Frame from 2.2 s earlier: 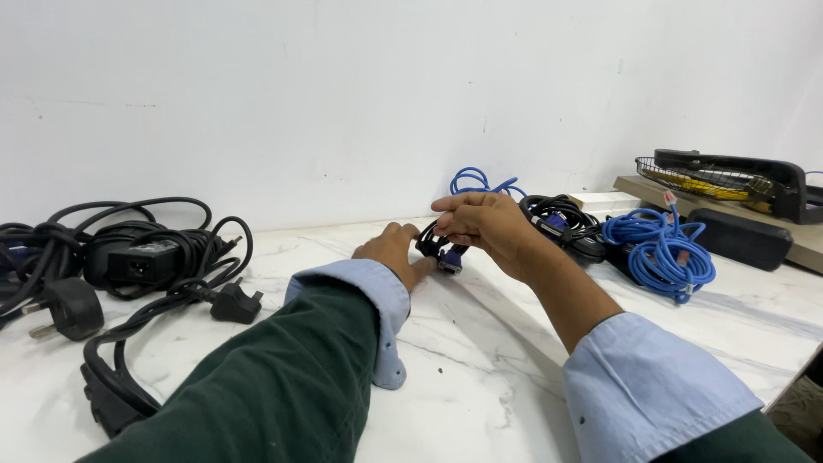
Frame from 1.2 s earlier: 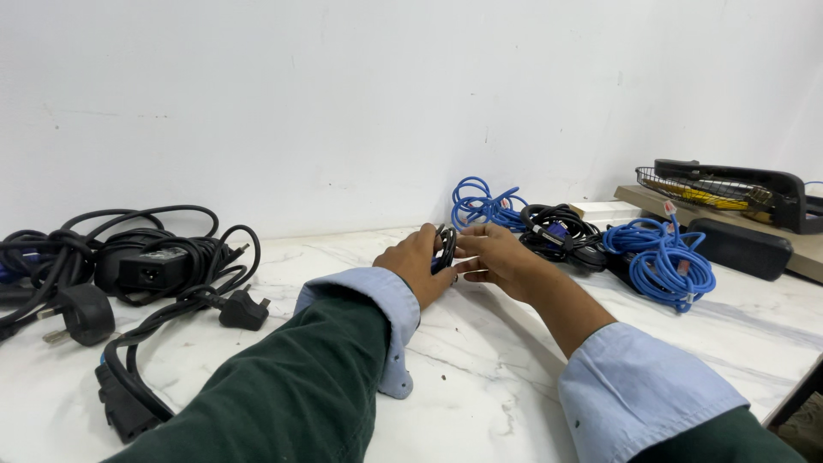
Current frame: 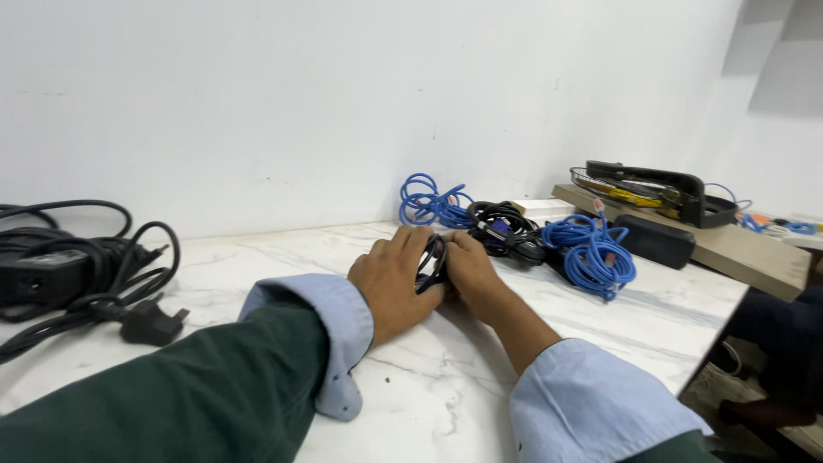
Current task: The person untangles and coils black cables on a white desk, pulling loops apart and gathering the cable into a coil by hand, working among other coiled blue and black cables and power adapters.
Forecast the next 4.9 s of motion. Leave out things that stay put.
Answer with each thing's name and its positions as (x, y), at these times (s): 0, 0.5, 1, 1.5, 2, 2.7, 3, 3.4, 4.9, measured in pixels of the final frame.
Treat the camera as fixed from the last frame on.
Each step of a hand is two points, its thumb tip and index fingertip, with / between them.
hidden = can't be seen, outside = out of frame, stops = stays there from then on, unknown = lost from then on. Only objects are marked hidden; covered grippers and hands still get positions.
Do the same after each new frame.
black VGA cable with blue connectors: (431, 262) (411, 263) (413, 257) (418, 235) (418, 218) (413, 236) (417, 239) (419, 245) (405, 248)
left hand: (437, 284)/(421, 233) (405, 269)/(393, 253) (396, 251)/(395, 235) (404, 239)/(388, 236) (404, 236)/(385, 223) (381, 224)/(379, 212) (390, 222)/(370, 250) (420, 250)/(412, 243) (412, 276)/(409, 254)
right hand: (447, 247)/(436, 251) (418, 241)/(428, 265) (426, 240)/(431, 268) (445, 224)/(441, 240) (458, 205)/(444, 220) (427, 241)/(422, 256) (446, 228)/(440, 236) (445, 234)/(430, 232) (418, 262)/(415, 266)

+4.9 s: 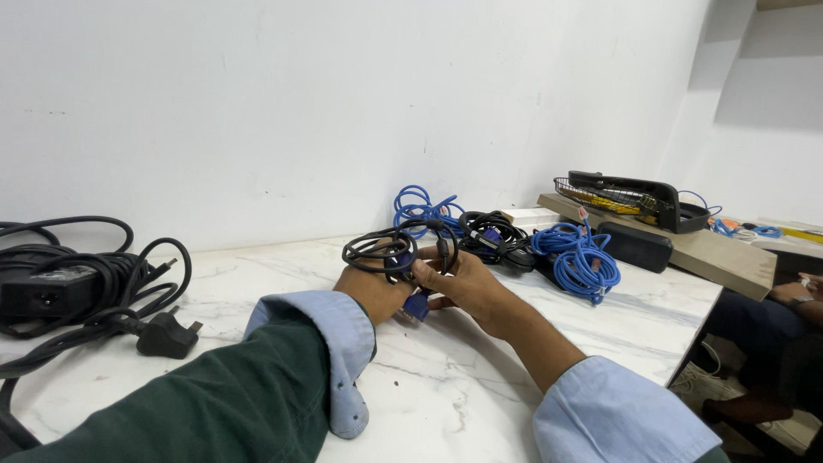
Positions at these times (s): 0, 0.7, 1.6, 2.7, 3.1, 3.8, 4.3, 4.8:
black VGA cable with blue connectors: (404, 255) (426, 238) (432, 234) (439, 266) (414, 262) (425, 267) (405, 278) (402, 275)
left hand: (411, 282)/(407, 261) (426, 277)/(417, 253) (425, 275)/(417, 283) (405, 236)/(393, 239) (357, 274)/(354, 273) (405, 248)/(392, 242) (387, 236)/(380, 235) (381, 240)/(375, 245)
right hand: (419, 268)/(414, 272) (422, 251)/(426, 265) (449, 244)/(449, 255) (453, 256)/(485, 245) (441, 258)/(464, 249) (458, 257)/(455, 245) (418, 263)/(418, 249) (415, 233)/(430, 244)

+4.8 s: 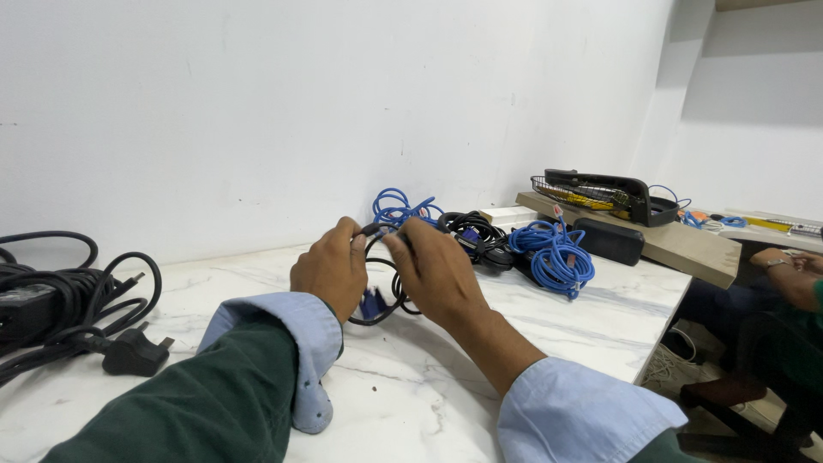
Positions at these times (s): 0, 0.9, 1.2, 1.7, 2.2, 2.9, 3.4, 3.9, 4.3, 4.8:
black VGA cable with blue connectors: (381, 277) (397, 288) (390, 270) (410, 268) (393, 256) (371, 264) (375, 229) (246, 227) (416, 231) (384, 230)
left hand: (358, 243)/(353, 248) (381, 260)/(373, 253) (367, 229)/(359, 235) (407, 282)/(390, 250) (395, 285)/(388, 258) (370, 199)/(374, 217) (298, 143)/(313, 171) (189, 127)/(179, 133) (426, 247)/(403, 222) (372, 161)/(378, 199)
right hand: (390, 234)/(406, 245) (381, 248)/(408, 236) (389, 248)/(416, 230) (432, 210)/(427, 229) (404, 249)/(418, 188) (370, 244)/(376, 236) (467, 242)/(495, 227) (445, 223)/(458, 216) (370, 260)/(392, 223) (384, 244)/(400, 228)

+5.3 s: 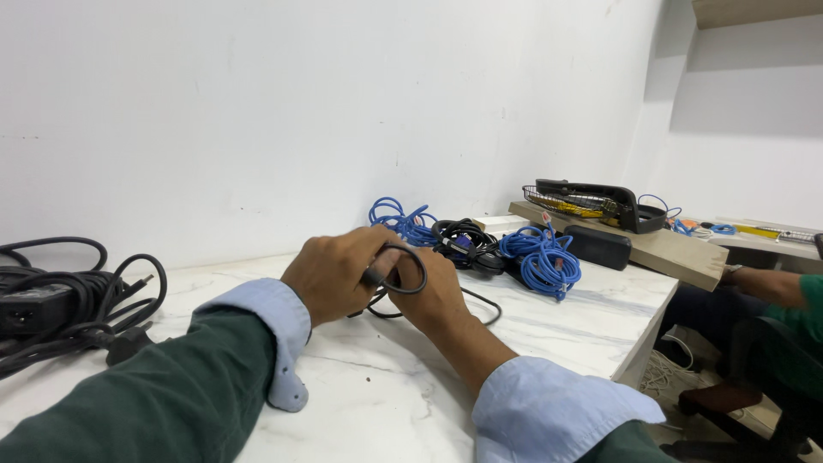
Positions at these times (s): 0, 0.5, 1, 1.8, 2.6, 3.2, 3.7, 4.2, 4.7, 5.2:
black VGA cable with blue connectors: (392, 280) (394, 255) (382, 284) (411, 287) (393, 305) (392, 310) (388, 290) (402, 274) (402, 273) (389, 265)
left hand: (390, 253)/(376, 251) (285, 223)/(268, 228) (317, 297)/(316, 264) (290, 258)/(286, 252) (373, 274)/(369, 271) (379, 323)/(361, 289) (358, 259)/(354, 241) (382, 254)/(377, 229) (409, 273)/(394, 250) (419, 298)/(385, 219)
right hand: (385, 267)/(392, 261) (458, 252)/(483, 247) (423, 292)/(425, 269) (335, 302)/(380, 316) (381, 254)/(398, 272) (379, 264)/(391, 274) (379, 280)/(387, 279) (369, 293)/(380, 248) (366, 304)/(369, 289) (371, 261)/(384, 276)

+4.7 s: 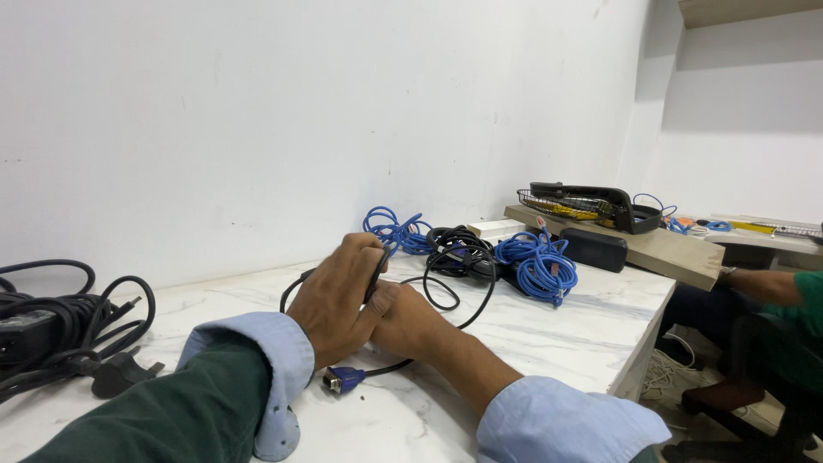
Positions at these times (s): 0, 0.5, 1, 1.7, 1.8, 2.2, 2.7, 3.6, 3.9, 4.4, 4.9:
black VGA cable with blue connectors: (392, 283) (379, 275) (396, 293) (402, 292) (399, 289) (387, 280) (388, 293) (391, 293) (342, 287) (373, 297) (418, 297)
left hand: (398, 284)/(382, 261) (409, 309)/(373, 229) (401, 318)/(385, 298) (330, 296)/(335, 271) (327, 299)/(331, 275) (294, 268)/(304, 260) (313, 291)/(342, 270) (356, 296)/(361, 277) (295, 253)/(283, 245) (352, 314)/(337, 286) (396, 326)/(407, 294)
right hand: (358, 315)/(360, 300) (360, 272)/(375, 286) (417, 248)/(392, 261) (470, 232)/(448, 251) (477, 229)/(454, 248) (474, 237)/(474, 246) (450, 267)/(466, 246) (391, 241)/(415, 269) (351, 278)/(380, 282) (392, 279)/(397, 287) (453, 249)/(456, 265)

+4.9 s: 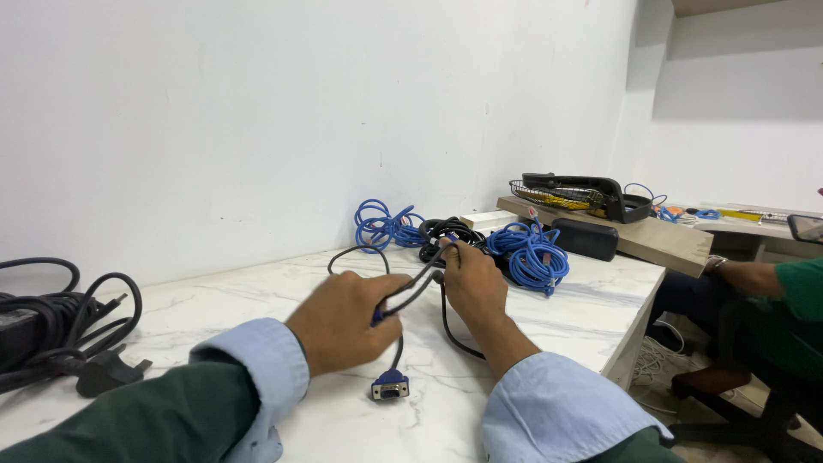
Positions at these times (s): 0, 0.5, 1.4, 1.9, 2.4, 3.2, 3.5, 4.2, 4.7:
black VGA cable with blue connectors: (413, 291) (384, 273) (355, 287) (355, 270) (377, 268) (374, 312) (369, 302) (375, 299) (531, 326)
left hand: (390, 320)/(402, 288) (296, 295)/(296, 289) (336, 297)/(329, 292) (275, 274)/(261, 276) (348, 264)/(307, 296) (363, 336)/(336, 337) (344, 313)/(328, 334) (341, 304)/(337, 309) (332, 315)/(334, 310)
right hand: (448, 242)/(451, 259) (497, 237)/(498, 256) (368, 274)/(372, 282) (470, 217)/(473, 233) (479, 274)/(491, 274) (372, 256)/(408, 299) (381, 257)/(396, 303) (348, 282)/(361, 290) (341, 291)/(367, 307)

